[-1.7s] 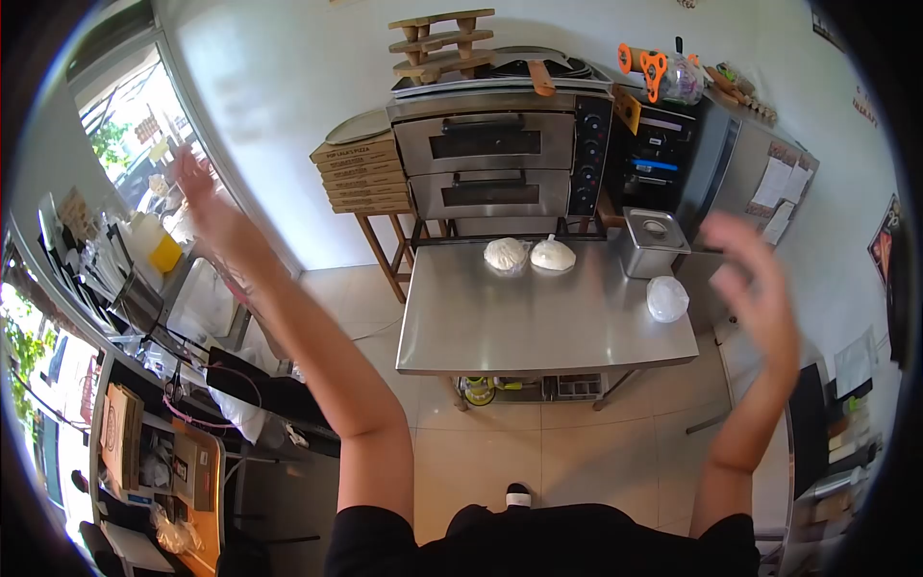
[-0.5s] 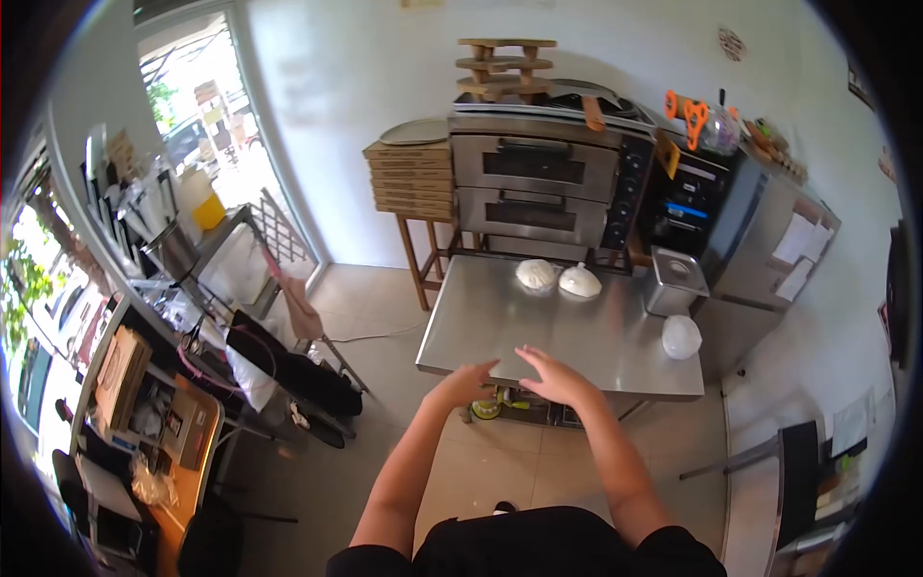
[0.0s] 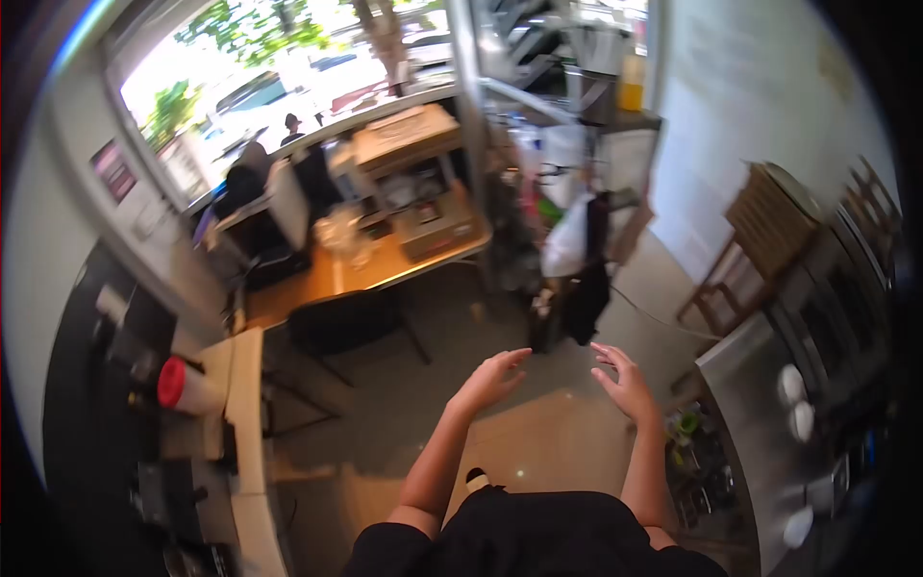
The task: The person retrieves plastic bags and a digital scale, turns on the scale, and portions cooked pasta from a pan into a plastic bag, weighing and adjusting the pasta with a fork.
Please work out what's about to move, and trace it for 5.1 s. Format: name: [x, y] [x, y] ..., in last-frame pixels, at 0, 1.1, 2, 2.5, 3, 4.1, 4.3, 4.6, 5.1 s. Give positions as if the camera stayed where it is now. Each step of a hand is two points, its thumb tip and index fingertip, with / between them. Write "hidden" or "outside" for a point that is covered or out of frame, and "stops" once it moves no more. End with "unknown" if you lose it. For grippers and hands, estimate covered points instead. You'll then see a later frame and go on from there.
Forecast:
pile of clear plastic bags: [343, 235] [343, 235] [346, 231] [341, 249] [341, 249] [349, 257] [342, 248] stops
small bunch of clear plastic bags: hidden hidden hidden hidden [277, 249] [297, 274] [284, 270] [284, 232] [318, 216]
left hand: [523, 378]/[528, 352] [346, 274]/[341, 265] [342, 231]/[332, 217] [326, 245]/[321, 248] [272, 255]/[270, 260] [290, 283]/[283, 284] [278, 281]/[269, 276] [274, 258]/[262, 249] [299, 247]/[288, 238]
right hand: [593, 374]/[593, 346] [376, 222]/[372, 222] [352, 225]/[354, 228] [345, 231]/[356, 233] [329, 255]/[327, 245] [331, 267]/[330, 263] [323, 249]/[323, 244] [314, 207]/[320, 199] [334, 187]/[335, 190]

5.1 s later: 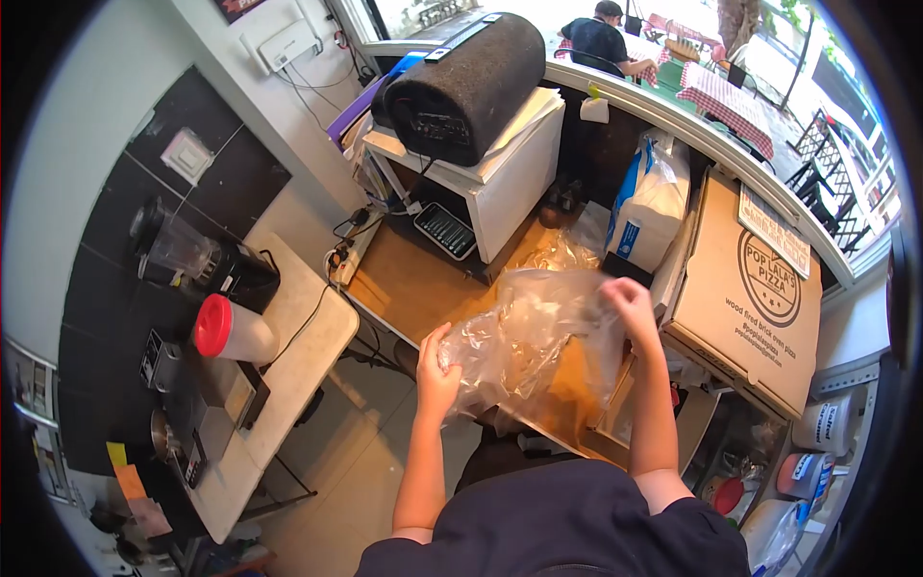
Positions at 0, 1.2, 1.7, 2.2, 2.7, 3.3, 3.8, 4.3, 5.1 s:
small bunch of clear plastic bags: [526, 335] [343, 491] [235, 532] [176, 476] [173, 440] stops
left hand: [450, 365]/[447, 326] [326, 492]/[320, 487] [239, 535]/[233, 533] [177, 503]/[166, 491] [150, 481]/[144, 475] [121, 509]/[127, 512] [122, 515]/[125, 519] [102, 490]/[103, 497] [107, 497]/[114, 507]
right hand: [599, 295]/[598, 291] [336, 481]/[332, 471] [257, 549]/[225, 529] [182, 458]/[179, 458] [173, 428]/[172, 425] [166, 424]/[167, 420] stops

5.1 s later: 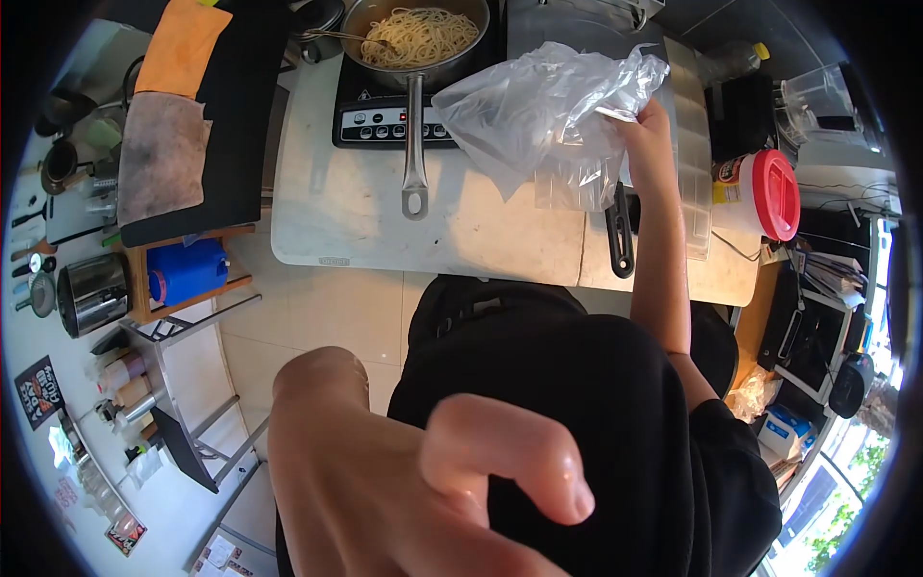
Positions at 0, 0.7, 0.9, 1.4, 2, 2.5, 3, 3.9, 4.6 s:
small bunch of clear plastic bags: [551, 118] [582, 122] [585, 125] [589, 126] [585, 128] [540, 149] [514, 156] [459, 217] [451, 173]
right hand: [604, 111]/[600, 94] [631, 124]/[630, 105] [632, 129]/[631, 109] [634, 134]/[636, 113] [641, 129]/[640, 115] [583, 161]/[577, 139] [558, 177]/[577, 114] [472, 212]/[481, 167] [442, 218]/[449, 185]

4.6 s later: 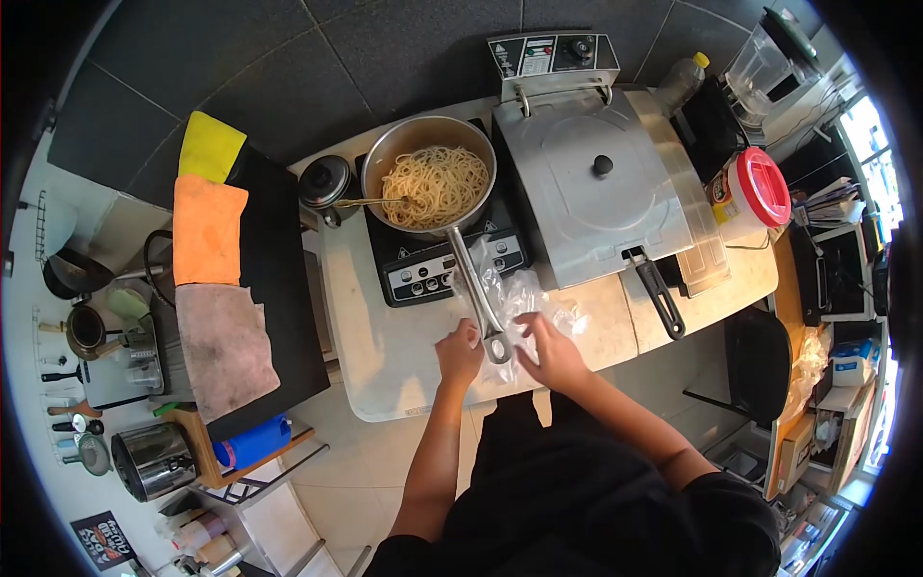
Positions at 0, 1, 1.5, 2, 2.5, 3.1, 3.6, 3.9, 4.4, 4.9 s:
small bunch of clear plastic bags: [508, 306] [532, 325] stops
black digital scale: hidden hidden [822, 385] [822, 385] [822, 385] [820, 385] [832, 397] [825, 395] [756, 420] [706, 305]
left hand: [479, 338]/[472, 335] [616, 391]/[619, 376] [794, 465]/[802, 463] [824, 434]/[828, 433] [833, 427]/[833, 424] [832, 422]/[831, 418] [829, 436]/[831, 432] [798, 460]/[801, 450] [738, 472]/[732, 463] unknown
right hand: [520, 350]/[518, 321] [651, 376]/[652, 350] [777, 482]/[780, 475] [812, 451]/[811, 445] [817, 405]/[810, 401] [812, 398]/[809, 396] [820, 420]/[818, 415] [815, 422]/[813, 416] [769, 420]/[765, 419] [733, 316]/[725, 318]

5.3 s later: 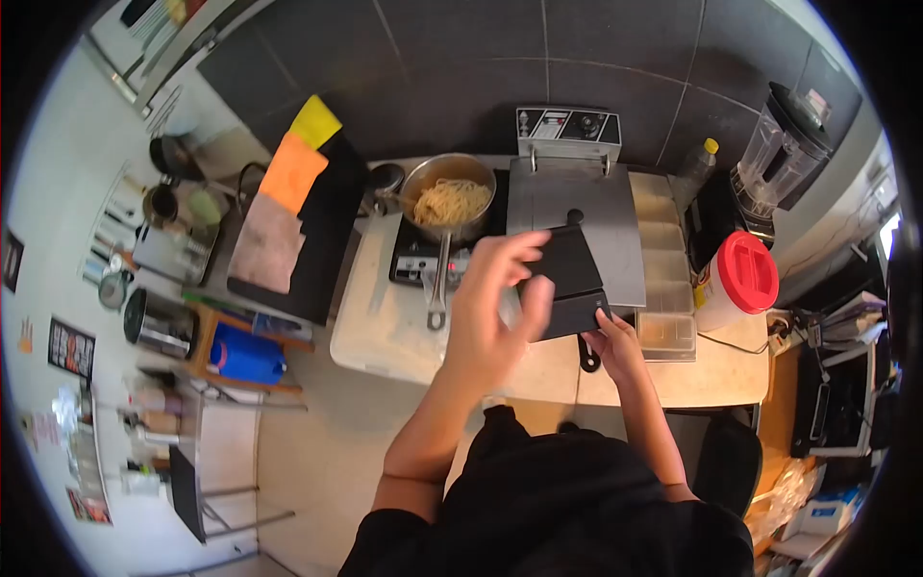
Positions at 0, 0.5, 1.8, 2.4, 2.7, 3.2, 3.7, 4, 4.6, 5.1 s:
black digital scale: [565, 281] [533, 246] [534, 240] [521, 244] [523, 245] [532, 244] [533, 246] [582, 247] [617, 254] [607, 248]
left hand: [547, 300]/[542, 260] [502, 256]/[497, 242] [503, 314]/[492, 282] [465, 309]/[460, 296] [489, 290]/[475, 252] [504, 275]/[496, 255] [502, 271]/[497, 251] [533, 258]/[540, 234] [578, 245]/[587, 231] [564, 237]/[568, 230]
right hand: [601, 310]/[590, 309] [563, 278]/[556, 278] [563, 281]/[575, 256] [542, 295]/[548, 252] [546, 295]/[552, 256] [558, 299]/[566, 256] [559, 286]/[575, 252] [583, 301]/[611, 274] [604, 294]/[636, 288] [598, 294]/[625, 286]

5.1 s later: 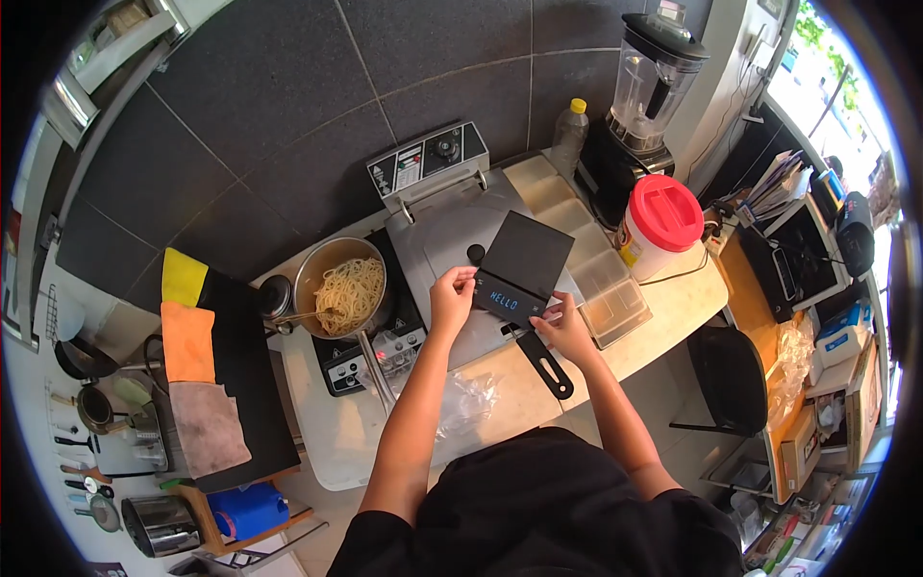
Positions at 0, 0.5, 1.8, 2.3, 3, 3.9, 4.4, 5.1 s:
small bunch of clear plastic bags: [459, 404] [459, 404] [445, 398] [438, 374] stops
single clear plastic bag: hidden hidden [406, 462] [369, 445] [481, 466] [630, 492] [599, 496] [534, 512]
left hand: [473, 280]/[474, 270] [430, 377]/[421, 360] [358, 403]/[361, 403] [379, 465]/[351, 459] [447, 481]/[466, 474] [588, 472]/[614, 465] [549, 486]/[564, 474] [472, 481]/[470, 479]
right hand: [535, 319]/[556, 294] [473, 392]/[470, 369] [415, 403]/[416, 388] [412, 429]/[428, 424] [553, 476]/[536, 470] [655, 526]/[669, 503] [630, 527]/[640, 500] [601, 496]/[595, 481]

